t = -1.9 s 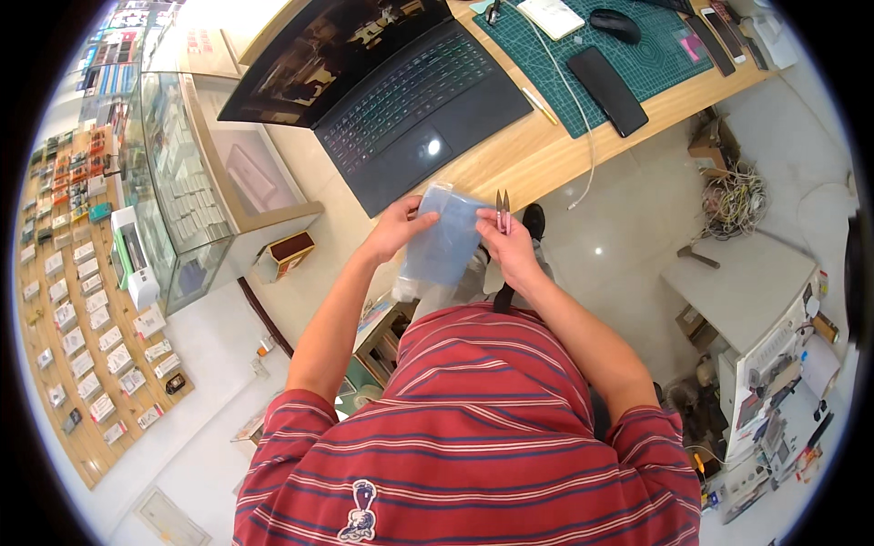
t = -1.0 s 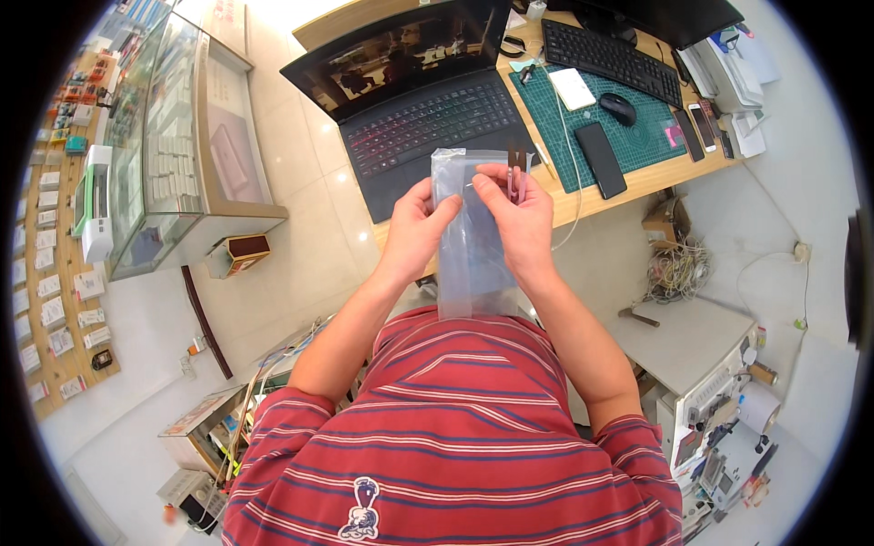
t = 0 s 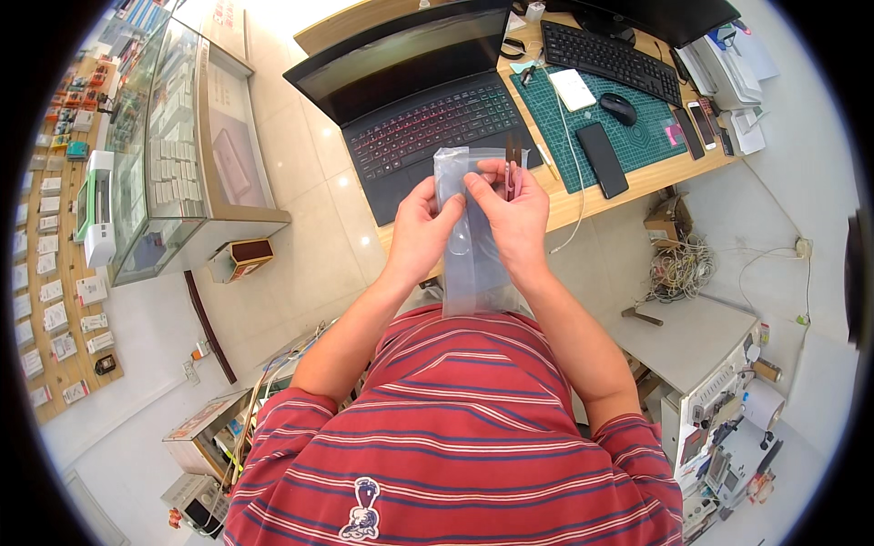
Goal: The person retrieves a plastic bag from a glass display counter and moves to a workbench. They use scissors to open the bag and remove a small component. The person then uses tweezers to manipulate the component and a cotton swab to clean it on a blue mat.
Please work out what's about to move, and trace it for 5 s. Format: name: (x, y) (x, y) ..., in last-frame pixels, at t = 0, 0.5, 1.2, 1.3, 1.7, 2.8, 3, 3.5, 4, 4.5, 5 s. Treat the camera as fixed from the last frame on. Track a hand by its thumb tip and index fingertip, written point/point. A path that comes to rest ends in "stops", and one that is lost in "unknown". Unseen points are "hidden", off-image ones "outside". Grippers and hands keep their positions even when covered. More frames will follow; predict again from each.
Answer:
clear plastic bag of blue sheets: (475, 235) (474, 234) (472, 227) (469, 223) (477, 225) (437, 248) (434, 258) (434, 262) (438, 242) stops
pink-handled thread snips: (512, 172) (509, 172) (507, 175) (502, 177) (493, 176) (398, 269) (396, 263) (392, 268) (422, 264) (412, 265) (413, 265)
left hand: (462, 196)/(464, 182) (462, 193)/(467, 181) (455, 174)/(457, 174) (455, 173)/(449, 169) (459, 182)/(446, 170) (414, 274)/(401, 279) (409, 274)/(380, 272) (402, 261)/(378, 245) (398, 261)/(399, 254) stops
right hand: (468, 178)/(479, 167) (468, 181)/(479, 167) (482, 181)/(488, 168) (483, 181)/(489, 169) (484, 183)/(488, 173) (414, 259)/(401, 251) (410, 254)/(395, 245) (403, 256)/(395, 249) (426, 263)/(430, 252) (417, 263)/(421, 256) (416, 263)/(421, 256)

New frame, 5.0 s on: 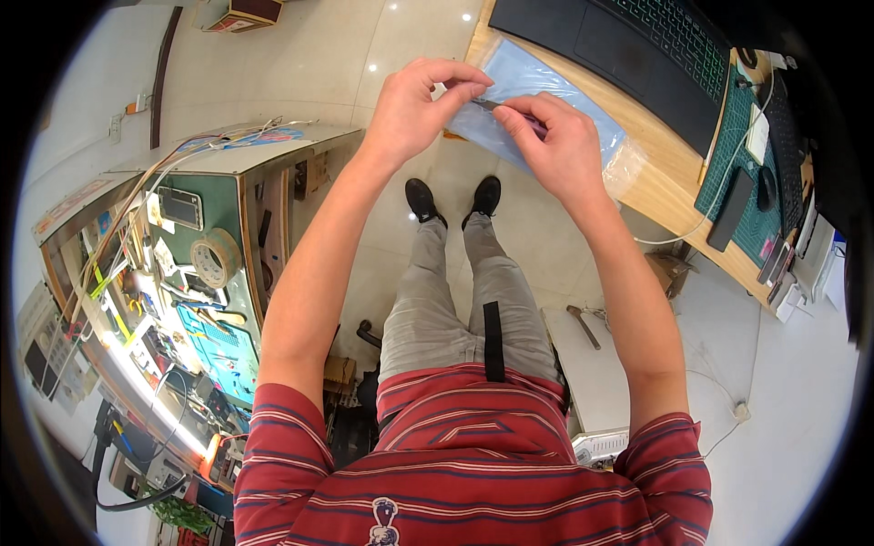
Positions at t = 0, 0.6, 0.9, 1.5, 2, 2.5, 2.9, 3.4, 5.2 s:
clear plastic bag of blue sheets: (541, 90) (541, 90) (541, 90) (541, 90) (541, 90) (541, 90) (541, 90) (541, 90) (552, 131)
pink-handled thread snips: (511, 115) (531, 134) (535, 127) (532, 125) (530, 126) (664, 167) (671, 179) stops
left hand: (476, 89)/(483, 84) (447, 86)/(446, 76) (456, 166)/(465, 159) (451, 165)/(458, 161) (452, 168)/(459, 165) (486, 177)/(494, 159) (538, 212)/(541, 194) (551, 247)/(553, 186) (549, 180)/(559, 184)
right hand: (501, 114)/(507, 112) (513, 141)/(532, 136) (520, 135)/(536, 133) (521, 134)/(534, 134) (517, 135)/(533, 135) (653, 160)/(668, 161) (610, 194)/(609, 179) (565, 244)/(569, 207) (593, 181)/(600, 157)

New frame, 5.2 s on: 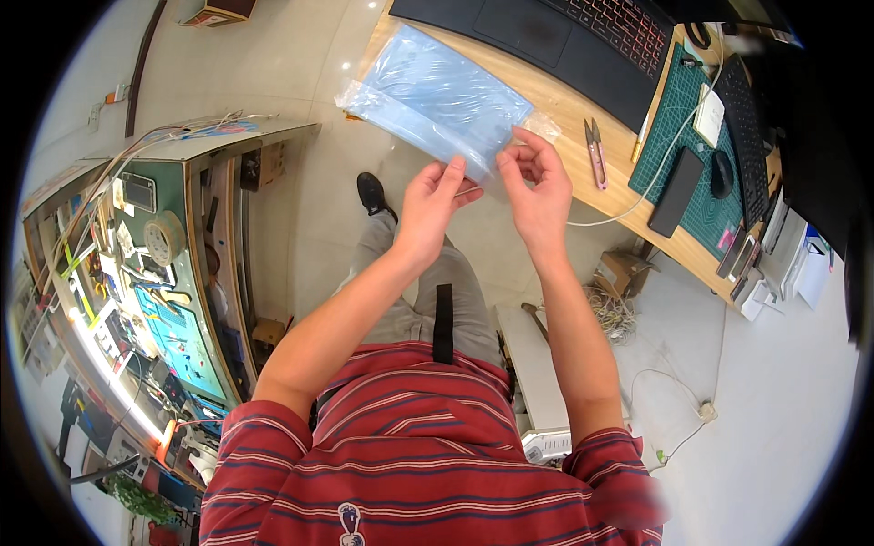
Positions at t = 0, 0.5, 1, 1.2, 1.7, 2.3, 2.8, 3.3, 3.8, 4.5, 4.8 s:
left hand: (456, 157)/(473, 164) (468, 151)/(465, 148) (470, 151)/(466, 150) (470, 152)/(466, 150) (468, 152)/(464, 154) (470, 154)/(464, 153) (460, 149)/(459, 149) (458, 148)/(457, 147) (459, 138)/(461, 143) stops
right hand: (502, 157)/(513, 134) (500, 154)/(512, 131) (496, 151)/(508, 130) (493, 151)/(507, 131) (490, 150)/(504, 129) (489, 148)/(503, 131) (490, 137)/(507, 118) (473, 136)/(490, 116) (474, 137)/(489, 118) (479, 131)/(501, 109) (549, 147)/(560, 139)

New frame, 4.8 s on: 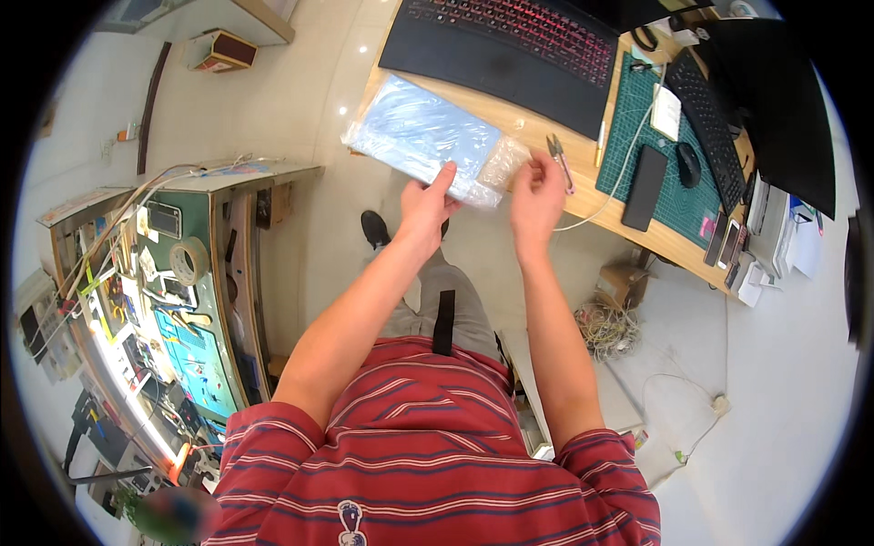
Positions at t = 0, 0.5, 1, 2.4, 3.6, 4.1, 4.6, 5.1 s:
clear plastic bag of blue sheets: (430, 141) (413, 156) (364, 176) (234, 33) hidden hidden hidden hidden
left hand: (448, 162)/(448, 167) (406, 173)/(417, 166) (356, 197)/(395, 157) outside unknown
right hand: (520, 163)/(529, 156) (465, 202)/(480, 191) (445, 240)/(450, 212) (294, 19)/outside unknown

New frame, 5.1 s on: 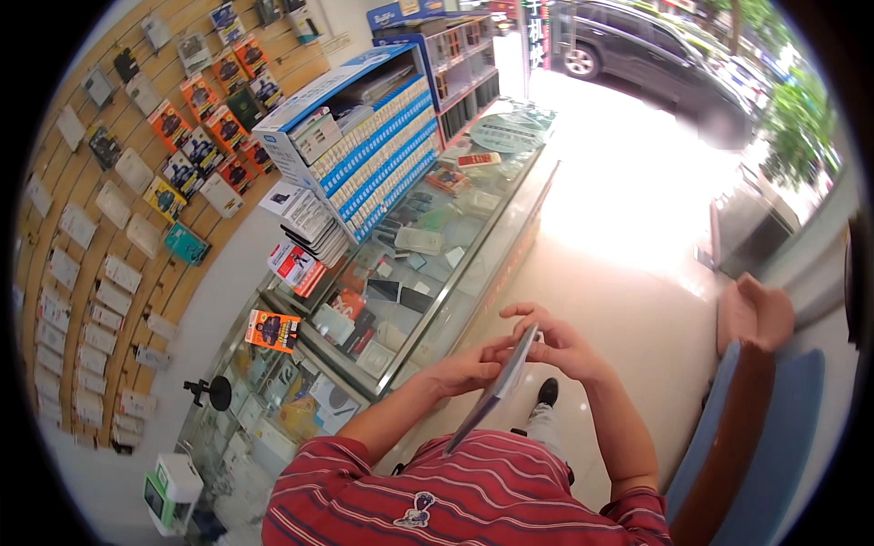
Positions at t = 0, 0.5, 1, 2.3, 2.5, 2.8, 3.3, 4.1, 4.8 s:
clear plastic bag of blue sheets: (498, 385) (465, 200) (387, 101) hidden hidden hidden hidden hidden hidden
left hand: (501, 373)/(526, 347) (447, 198)/(438, 193) (368, 152)/(358, 158) (478, 229)/(457, 222) (474, 307)/(457, 297) (551, 333)/(538, 330) (559, 439)/(549, 446) (466, 519)/(457, 519) outside
right hand: (524, 348)/(510, 330) (493, 172)/(482, 181) (415, 72)/(414, 77) (485, 183)/(479, 208) (513, 200)/(524, 219) (519, 238)/(510, 247) (408, 258)/(405, 257) (436, 329)/(426, 328) (240, 501)/(236, 501)

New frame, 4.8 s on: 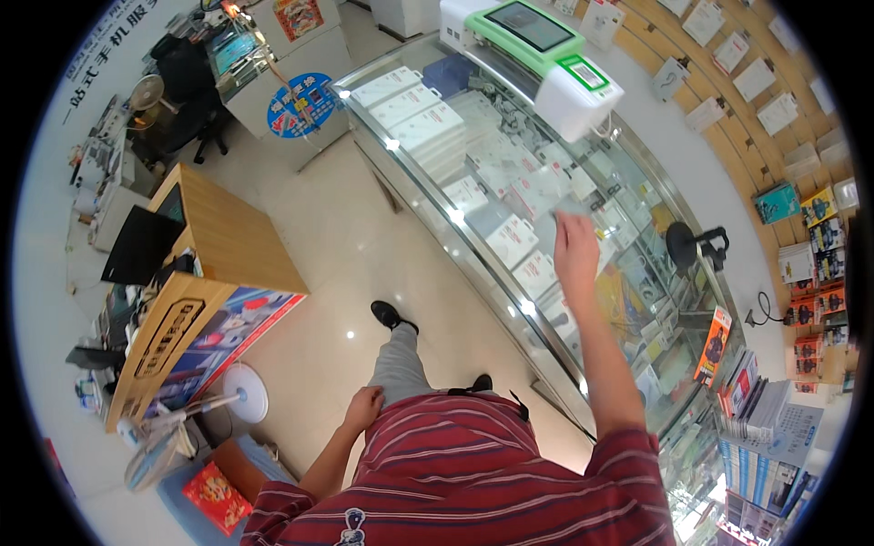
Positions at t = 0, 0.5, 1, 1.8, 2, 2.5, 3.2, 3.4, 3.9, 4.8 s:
roll of clear packing tape: hidden (221, 83) (221, 83) (222, 90) (216, 119) (177, 205) (150, 319) (160, 319) (139, 310) hidden
left hand: (381, 398)/(378, 387) (287, 263)/(292, 261) (241, 129)/(246, 130) (231, 99)/(228, 97) (229, 115)/(221, 122) (202, 188)/(188, 233) (187, 265)/(173, 277) (180, 277)/(168, 285) (174, 298)/(166, 299) (227, 153)/(228, 156)
right hand: (561, 227)/(559, 217) (300, 216)/(299, 211) (248, 118)/(250, 119) (238, 85)/(242, 91) (229, 117)/(233, 124) (189, 192)/(173, 213) (164, 314)/(141, 317) (175, 314)/(152, 319) (158, 281)/(151, 289) (222, 108)/(224, 111)

